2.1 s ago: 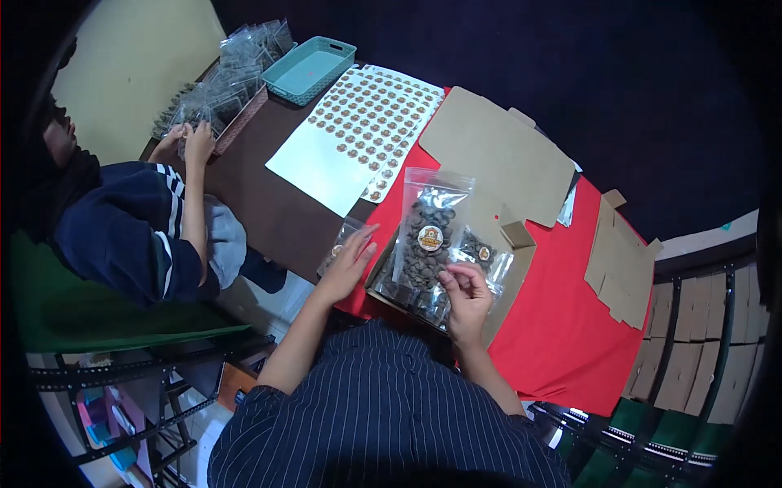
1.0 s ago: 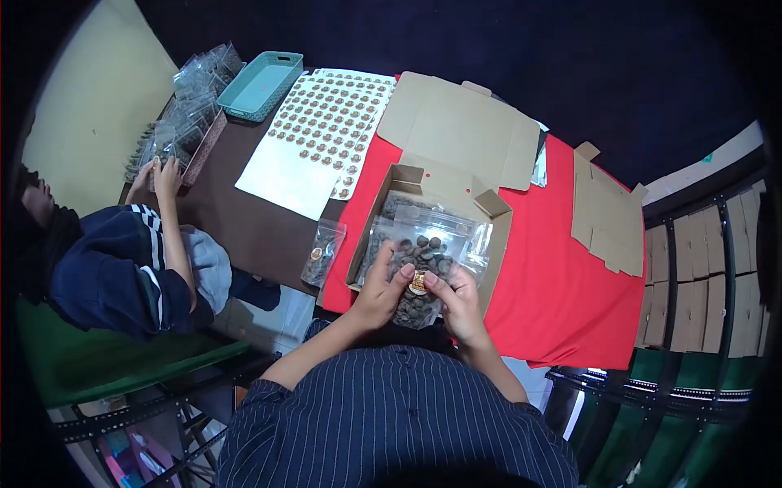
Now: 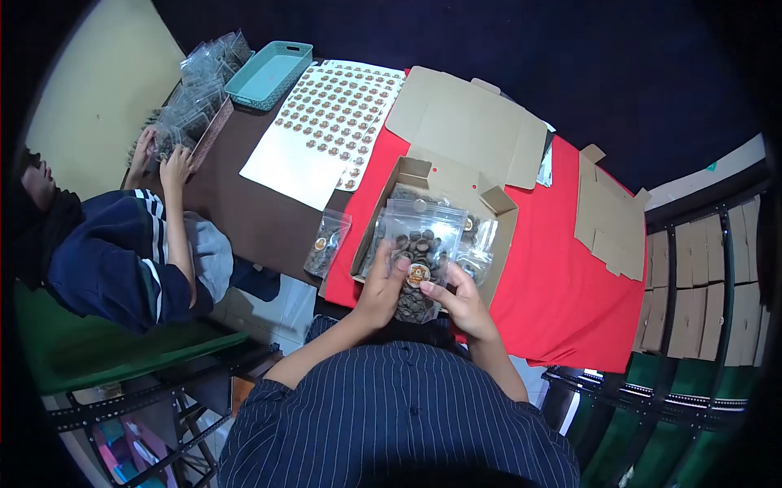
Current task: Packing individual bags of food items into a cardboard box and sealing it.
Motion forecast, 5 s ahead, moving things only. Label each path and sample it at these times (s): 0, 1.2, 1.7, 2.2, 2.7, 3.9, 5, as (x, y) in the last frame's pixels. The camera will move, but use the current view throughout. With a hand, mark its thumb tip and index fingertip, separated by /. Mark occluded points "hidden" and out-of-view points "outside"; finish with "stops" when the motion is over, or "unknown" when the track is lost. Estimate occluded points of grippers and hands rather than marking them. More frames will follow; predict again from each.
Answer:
clear zip bag of dark snacks with round sticker: (420, 261) (424, 274) (405, 269) (391, 259) (419, 242) (405, 257) (373, 255)
left hand: (405, 259)/(404, 241) (426, 274)/(425, 254) (408, 242)/(410, 240) (388, 223)/(395, 223) (419, 265)/(417, 237) (398, 243)/(402, 238) (369, 244)/(365, 239)
right hand: (424, 284)/(420, 262) (442, 258)/(437, 256) (421, 261)/(423, 259) (413, 266)/(415, 264) (435, 262)/(439, 251) (421, 274)/(420, 265) (395, 255)/(398, 252)

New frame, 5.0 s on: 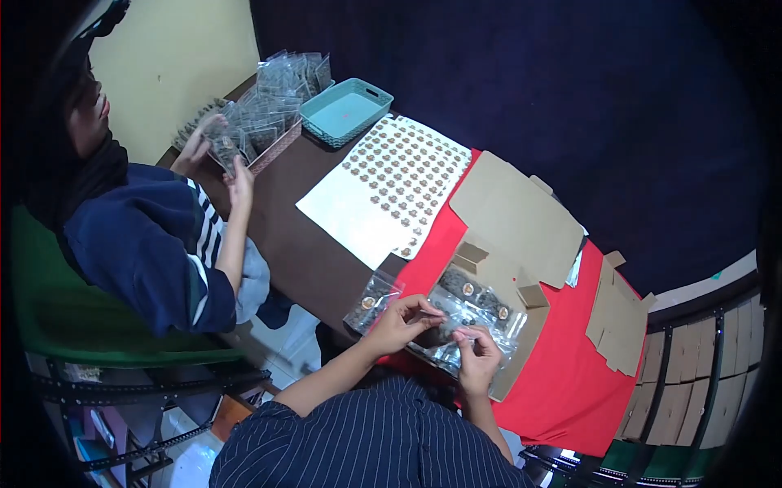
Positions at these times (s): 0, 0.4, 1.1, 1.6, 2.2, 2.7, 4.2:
clear zip bag of dark snacks with round sticker: (437, 332) (402, 298) (391, 288) (403, 303) (420, 285) (415, 313) (438, 321)
left hand: (438, 323)/(435, 317) (398, 286)/(408, 284) (400, 285)/(398, 277) (403, 295)/(409, 292) (406, 333)/(402, 275) (415, 311)/(422, 292) (424, 324)/(433, 312)
right hand: (455, 336)/(458, 333) (435, 313)/(430, 308) (424, 299)/(420, 294) (433, 315)/(433, 309) (462, 298)/(459, 292) (425, 318)/(438, 301) (447, 317)/(458, 303)

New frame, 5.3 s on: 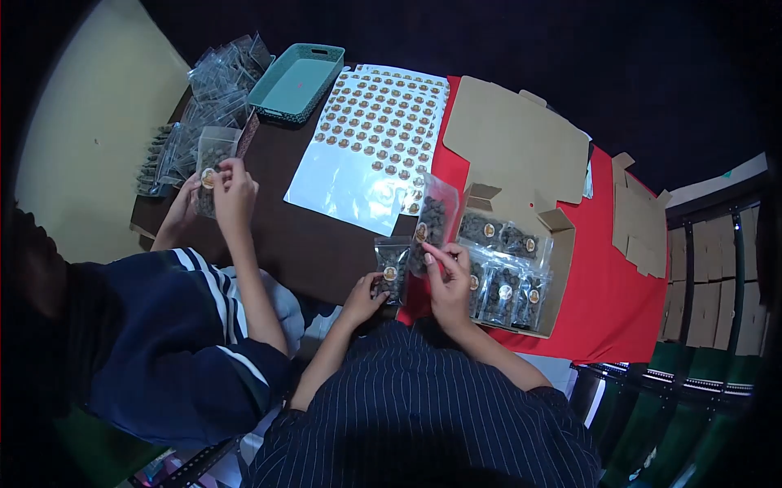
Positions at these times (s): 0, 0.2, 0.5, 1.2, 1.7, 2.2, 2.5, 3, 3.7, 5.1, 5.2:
clear zip bag of dark snacks with round sticker: (431, 227) (446, 229) (439, 258) (524, 298) (518, 305) (536, 307) (520, 327) (509, 318) (495, 317) (523, 338) (524, 339)
left hand: (386, 294)/(381, 274) (389, 275)/(386, 260) (422, 263)/(426, 244) (502, 293)/(498, 272) (501, 297)/(498, 281) (518, 306)/(512, 288) (513, 302)/(508, 297) (496, 287)/(497, 280) (466, 279)/(474, 292) (508, 312)/(512, 304) (508, 315)/(513, 306)
right hand: (429, 261)/(427, 248) (446, 263)/(447, 253) (452, 287)/(469, 264) (524, 296)/(509, 280) (519, 299)/(504, 287) (548, 281)/(541, 279) (527, 301)/(521, 301) (516, 316)/(504, 304) (501, 324)/(493, 311) (526, 308)/(522, 304) (530, 310)/(525, 307)

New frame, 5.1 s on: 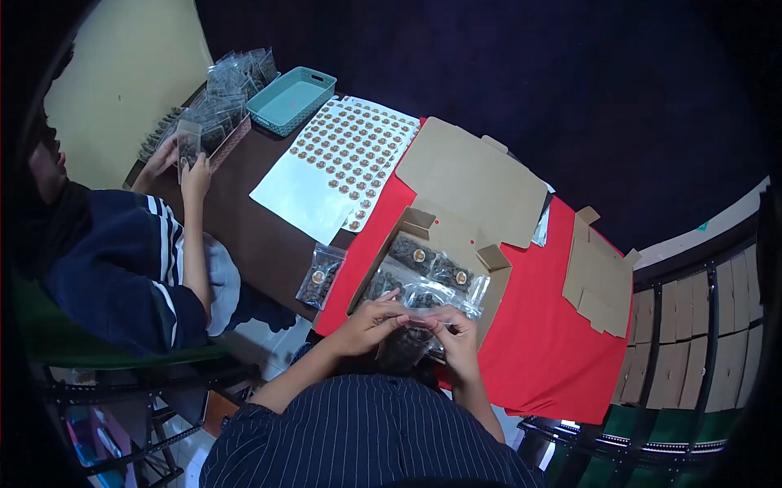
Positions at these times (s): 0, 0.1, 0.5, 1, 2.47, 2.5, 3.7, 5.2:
clear zip bag of dark snacks with round sticker: (407, 340) (407, 341) (402, 344) (400, 333) (428, 313) (424, 311) (424, 314) (440, 312)
clear zip bag of dark snacks with round sticker: (320, 276) (320, 276) (320, 276) (320, 276) (320, 276) (320, 276) (320, 276) (369, 265)
left hand: (404, 319)/(414, 316) (404, 322)/(415, 318) (401, 328)/(416, 325) (392, 322)/(405, 321) (407, 328)/(422, 303) (408, 324)/(419, 299) (399, 267)/(387, 230) (365, 273)/(360, 253)
right hand: (428, 322)/(426, 319) (431, 324)/(427, 321) (437, 331)/(428, 326) (436, 332)/(422, 325) (453, 306)/(446, 298) (455, 306)/(444, 300) (435, 276)/(452, 258) (381, 273)/(378, 259)

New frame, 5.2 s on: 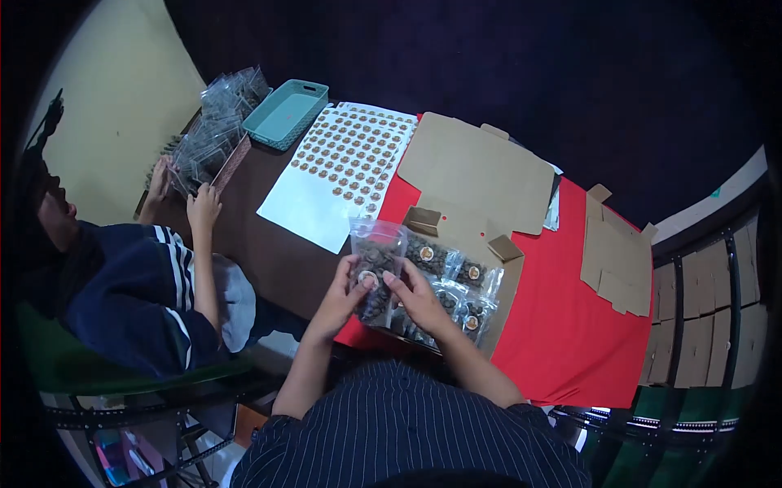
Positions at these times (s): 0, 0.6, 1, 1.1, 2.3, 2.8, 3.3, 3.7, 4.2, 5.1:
clear zip bag of dark snacks with round sticker: (374, 270) (414, 290) (415, 303) (417, 303) (423, 310) (421, 305) (413, 330) (408, 335) (414, 311) (420, 322)
left hand: (369, 279)/(363, 259) (409, 289)/(407, 267) (409, 301)/(412, 278) (409, 300)/(415, 280) (424, 320)/(418, 289) (426, 337)/(419, 288) (416, 315)/(415, 308) (401, 306)/(407, 306) (395, 297)/(397, 269) (411, 314)/(423, 308)
right hand: (384, 277)/(382, 263) (415, 297)/(425, 271) (424, 310)/(427, 278) (429, 309)/(429, 278) (438, 306)/(433, 287) (432, 306)/(436, 279) (426, 316)/(426, 312) (427, 316)/(421, 312) (448, 311)/(440, 299) (434, 316)/(433, 311)

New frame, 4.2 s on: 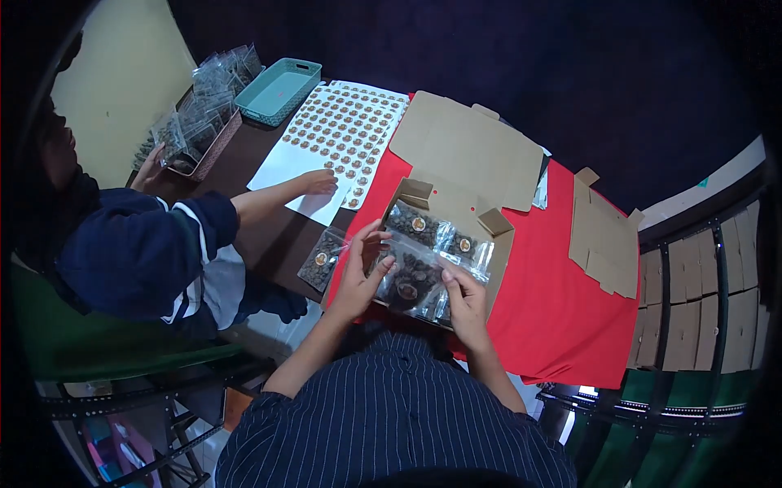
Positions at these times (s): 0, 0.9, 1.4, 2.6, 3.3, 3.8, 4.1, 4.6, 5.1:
clear zip bag of dark snacks with round sticker: (409, 278) (415, 291) (418, 310) (460, 299) stops
left hand: (392, 260)/(394, 233) (407, 279)/(420, 274) (404, 291)/(421, 288) (406, 204)/(402, 178) (403, 207)/(407, 182) (413, 207)/(403, 177) (402, 179)/(399, 180) (408, 180)/(403, 175) (408, 176)/(406, 175)
right hand: (445, 276)/(436, 265) (431, 282)/(430, 277) (445, 292)/(436, 287) (496, 235)/(505, 227) (455, 277)/(458, 242) (467, 243)/(480, 222) (510, 223)/(508, 215) (494, 215)/(501, 219) (518, 220)/(517, 221)

